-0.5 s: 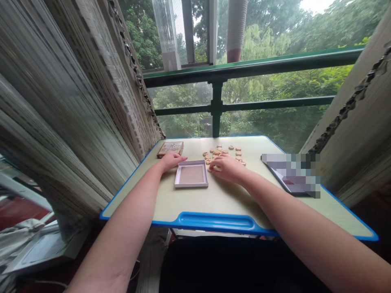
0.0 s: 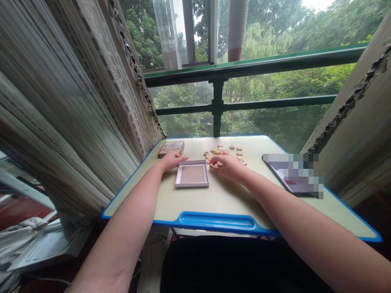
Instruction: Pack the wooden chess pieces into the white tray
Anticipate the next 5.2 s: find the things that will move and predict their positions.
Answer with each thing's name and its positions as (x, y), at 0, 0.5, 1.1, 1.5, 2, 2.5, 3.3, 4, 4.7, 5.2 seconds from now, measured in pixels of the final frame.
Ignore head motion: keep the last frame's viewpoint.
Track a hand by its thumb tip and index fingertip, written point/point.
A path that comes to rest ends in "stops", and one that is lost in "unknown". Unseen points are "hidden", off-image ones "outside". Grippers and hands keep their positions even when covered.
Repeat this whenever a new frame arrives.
left hand: (188, 158)/(183, 163) (189, 158)/(185, 162) (189, 158)/(186, 162) (189, 159)/(186, 162) (190, 159)/(186, 162) (190, 159)/(186, 163) (190, 160)/(187, 163) (193, 165)/(190, 165) (190, 169)/(188, 167) (191, 168)/(190, 166)
right hand: (212, 167)/(211, 164) (213, 164)/(211, 165) (213, 163)/(212, 166) (218, 160)/(216, 159) (213, 164)/(216, 164) (218, 158)/(219, 162) (214, 163)/(214, 162) (209, 162)/(214, 164) (220, 159)/(214, 160) (214, 161)/(216, 162)

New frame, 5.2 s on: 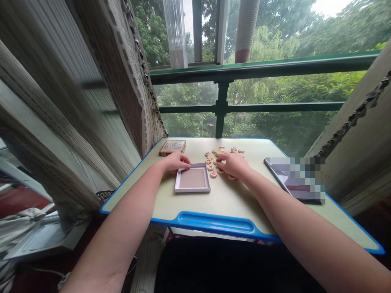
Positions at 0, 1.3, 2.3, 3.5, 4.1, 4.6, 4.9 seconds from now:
round wooden chess piece: hidden (230, 176) (225, 182) stops
round wooden chess piece: hidden hidden hidden hidden (231, 176) (228, 179) (228, 184)
left hand: (191, 168)/(190, 166) (193, 166)/(192, 166) (193, 166)/(192, 166) (192, 165)/(192, 165) (192, 165)/(192, 165) (198, 167)/(198, 167) (196, 167)/(198, 169)
right hand: (216, 162)/(217, 163) (229, 178)/(232, 177) (233, 163)/(230, 163) (227, 163)/(224, 161) (237, 160)/(233, 158) (239, 174)/(245, 177) (236, 171)/(236, 169)

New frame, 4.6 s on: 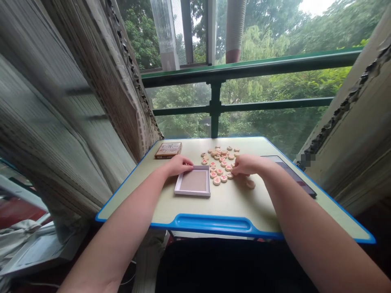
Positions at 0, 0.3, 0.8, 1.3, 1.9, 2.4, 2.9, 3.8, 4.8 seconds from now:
white square tray: (193, 181) (195, 183) (188, 191) (193, 189) (194, 184) (194, 183) (194, 186) stops
left hand: (193, 168)/(194, 168) (192, 168)/(195, 170) (197, 169)/(198, 171) (197, 174)/(194, 172) (197, 171)/(195, 170) (198, 171)/(195, 170) (203, 171)/(198, 171) stops
right hand: (234, 173)/(240, 175) (232, 170)/(232, 167) (242, 171)/(235, 168) (235, 157)/(237, 153) (236, 159)/(230, 158) (235, 160)/(225, 159) (227, 159)/(229, 160) (236, 164)/(236, 163) (231, 154)/(230, 157)

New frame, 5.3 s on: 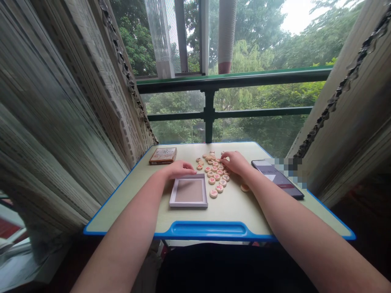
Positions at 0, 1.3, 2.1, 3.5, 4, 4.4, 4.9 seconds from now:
white square tray: (189, 191) (189, 191) (189, 191) (189, 191) (189, 191) (189, 191) (196, 198)
left hand: (197, 173)/(194, 174) (198, 169)/(195, 171) (196, 163)/(197, 162) (196, 165)/(195, 163) (185, 163)/(192, 160) (188, 167)/(190, 161) (191, 182)/(191, 181)
right hand: (221, 159)/(221, 159) (212, 161)/(210, 160) (210, 161)/(209, 164) (211, 161)/(209, 161) (213, 163)/(210, 164) (205, 172)/(204, 173) (207, 172)/(204, 172)

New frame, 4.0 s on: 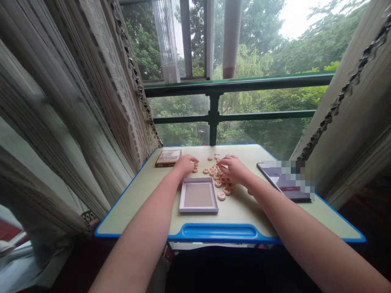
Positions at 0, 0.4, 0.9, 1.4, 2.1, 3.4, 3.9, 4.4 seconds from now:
white square tray: (199, 195) (199, 195) (204, 200) (213, 204) (217, 206) (217, 205) (219, 207) (215, 205)
round wooden chess piece: hidden hidden hidden (207, 183) (206, 193) (199, 192) stops
left hand: (191, 166)/(198, 162) (194, 169)/(196, 164) (199, 185)/(198, 183) (204, 184)/(202, 185) (201, 185)/(201, 187) (199, 188)/(200, 187) (197, 190)/(199, 188) (188, 161)/(187, 165)
right hand: (220, 166)/(216, 167) (212, 174)/(210, 175) (214, 175)/(211, 175) (206, 186)/(203, 185) (207, 194)/(208, 193) (201, 191)/(202, 187) (202, 200)/(200, 185) (202, 192)/(196, 174)

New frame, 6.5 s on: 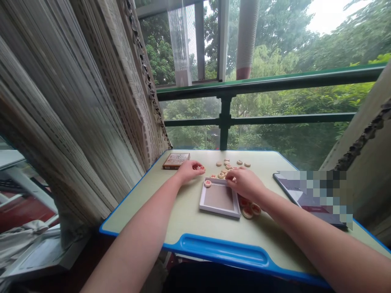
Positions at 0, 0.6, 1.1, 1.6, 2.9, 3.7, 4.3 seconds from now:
round wooden chess piece: (202, 168) (205, 172) (207, 179) stops
left hand: (206, 172)/(203, 168) (210, 177)/(208, 171) (211, 185)/(208, 178) (210, 183)/(209, 178) (211, 185)/(209, 181) (210, 178)/(208, 178) (208, 179)/(209, 180)
right hand: (229, 179)/(227, 182) (230, 181)/(229, 183) (229, 181)/(229, 183) (229, 181)/(229, 183) (230, 180)/(227, 182) (228, 179)/(228, 181) (250, 170)/(248, 174)

